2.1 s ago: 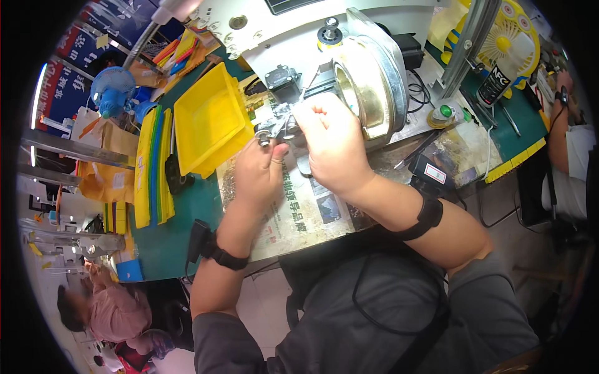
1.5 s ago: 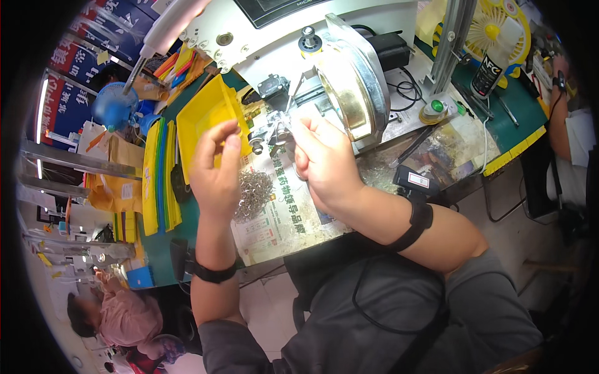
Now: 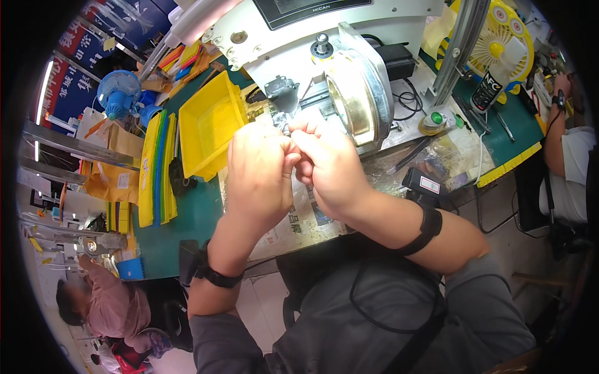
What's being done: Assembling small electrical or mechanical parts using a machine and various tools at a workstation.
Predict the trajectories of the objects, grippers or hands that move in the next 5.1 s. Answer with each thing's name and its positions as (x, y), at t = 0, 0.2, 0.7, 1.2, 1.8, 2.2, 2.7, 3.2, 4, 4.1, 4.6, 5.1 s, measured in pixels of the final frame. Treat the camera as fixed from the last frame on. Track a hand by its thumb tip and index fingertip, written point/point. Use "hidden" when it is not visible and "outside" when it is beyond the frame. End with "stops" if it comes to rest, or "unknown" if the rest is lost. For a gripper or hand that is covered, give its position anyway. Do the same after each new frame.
thin wooden stick tool: hidden hidden hidden hidden hidden (340, 186) (362, 189) (388, 185) (340, 195) stops
left hand: (292, 153)/(289, 151) (307, 187)/(311, 183) (306, 202)/(312, 189) (261, 113)/(268, 108) (292, 153)/(296, 149) (306, 179)/(308, 173) (308, 176)/(307, 173) (305, 178)/(306, 176) (307, 177)/(306, 176) (305, 180)/(305, 177) (291, 180)/(292, 180) (279, 186)/(278, 185)
right hand: (298, 131)/(291, 136) (313, 164)/(306, 165) (324, 197)/(316, 195) (301, 126)/(308, 137) (326, 150)/(318, 163) (353, 194)/(348, 183) (349, 183)/(340, 171) (361, 164)/(349, 152) (413, 168)/(420, 134) (418, 163)/(425, 125) (419, 142)/(429, 111) (421, 142)/(428, 117)

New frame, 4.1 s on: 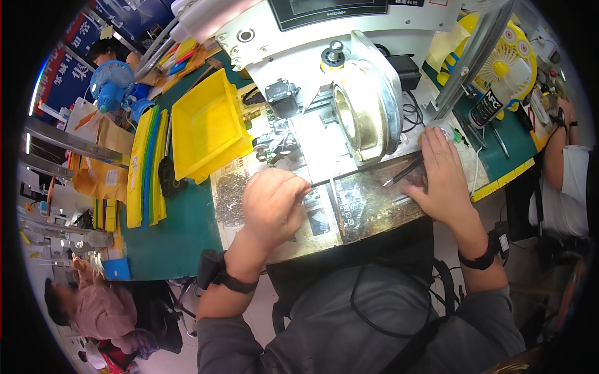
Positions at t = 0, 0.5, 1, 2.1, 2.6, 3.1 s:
left hand: (303, 188)/(304, 186) (289, 188)/(291, 189) (278, 195)/(277, 195) (266, 176)/(262, 166) (264, 173)/(262, 164) (251, 159)/(250, 155)
right hand: (415, 176)/(426, 139) (417, 155)/(430, 125) (420, 155)/(429, 131) (430, 155)/(438, 135) (428, 155)/(437, 133) (425, 139)/(436, 124)

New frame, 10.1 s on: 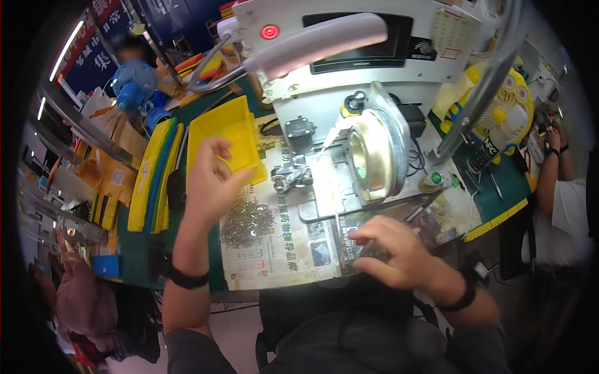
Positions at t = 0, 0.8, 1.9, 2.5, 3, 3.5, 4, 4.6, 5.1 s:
white glue squeeze bottle: (511, 122) (511, 122) (511, 122) (519, 121) (519, 146) (406, 186) (404, 187) (544, 136) (510, 122)
left hand: (243, 169)/(231, 153) (272, 194)/(262, 199) (326, 214)/(325, 211) (315, 212)/(313, 211) (331, 212)/(327, 208) (332, 214)/(326, 212) (332, 212)/(327, 211) (317, 215)/(312, 215) (320, 211)/(316, 211)
right hand: (358, 255)/(359, 230) (319, 169)/(314, 176) (348, 216)/(344, 208) (504, 139)/(505, 135) (535, 149)/(530, 135) (396, 208)/(414, 172) (389, 206)/(407, 171) (546, 132)/(543, 126) (491, 161)/(491, 158)

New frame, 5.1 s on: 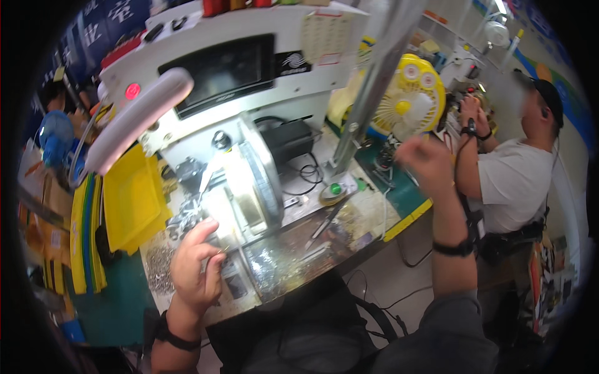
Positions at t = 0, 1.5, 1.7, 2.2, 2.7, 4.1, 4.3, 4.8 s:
slim dark utility knife: (323, 226) (255, 237) (258, 241) (321, 242) stops
small metal hook with line: (227, 251) (235, 248) (241, 252) (239, 252) (224, 241) (267, 286) (271, 270) (256, 264)
left hand: (220, 250)/(216, 250) (236, 256)/(226, 250) (240, 259)/(230, 252) (238, 258)/(230, 254) (217, 250)/(215, 251) (246, 251)/(272, 254) (240, 251)/(283, 243) (242, 268)/(240, 269)
right hand: (399, 158)/(400, 153) (262, 243)/(269, 225) (260, 249)/(266, 231) (364, 210)/(361, 196) (339, 169)/(340, 164) (311, 283)/(297, 284) (302, 272)/(289, 274) (294, 256)/(291, 246)

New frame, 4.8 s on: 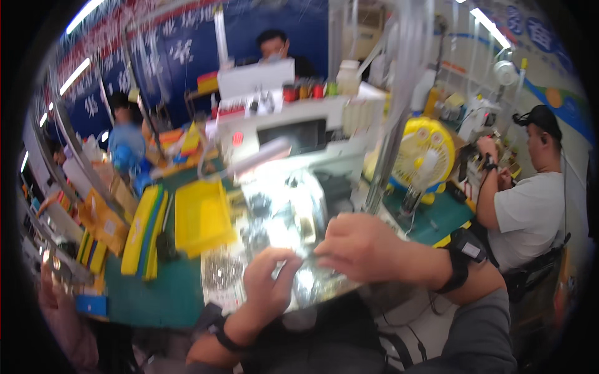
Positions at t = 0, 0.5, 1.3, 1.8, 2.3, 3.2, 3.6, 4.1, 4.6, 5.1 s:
slim dark utility knife: (350, 265) (350, 265) (350, 265) (350, 265) (350, 265) (350, 265) (350, 265) (350, 265) (410, 273) (448, 275)
small metal hook with line: (304, 256) (280, 254) (305, 275) (315, 276) (329, 288) hidden hidden hidden hidden hidden
left hand: (294, 261)/(292, 261) (273, 252)/(273, 254) (300, 275)/(296, 274) (310, 280)/(306, 276) (325, 290)/(319, 282) (382, 290)/(403, 259) (382, 289)/(401, 259) (383, 292)/(400, 263) (382, 287)/(395, 261) (387, 282)/(398, 261)
right hand: (329, 251)/(328, 242) (414, 18)/(415, 25) (328, 258)/(329, 255) (335, 278)/(331, 272) (337, 285)/(336, 285) (437, 249)/(435, 251) (433, 252)/(432, 253) (449, 272)/(447, 274) (443, 289)/(426, 286) (443, 290)/(447, 284)

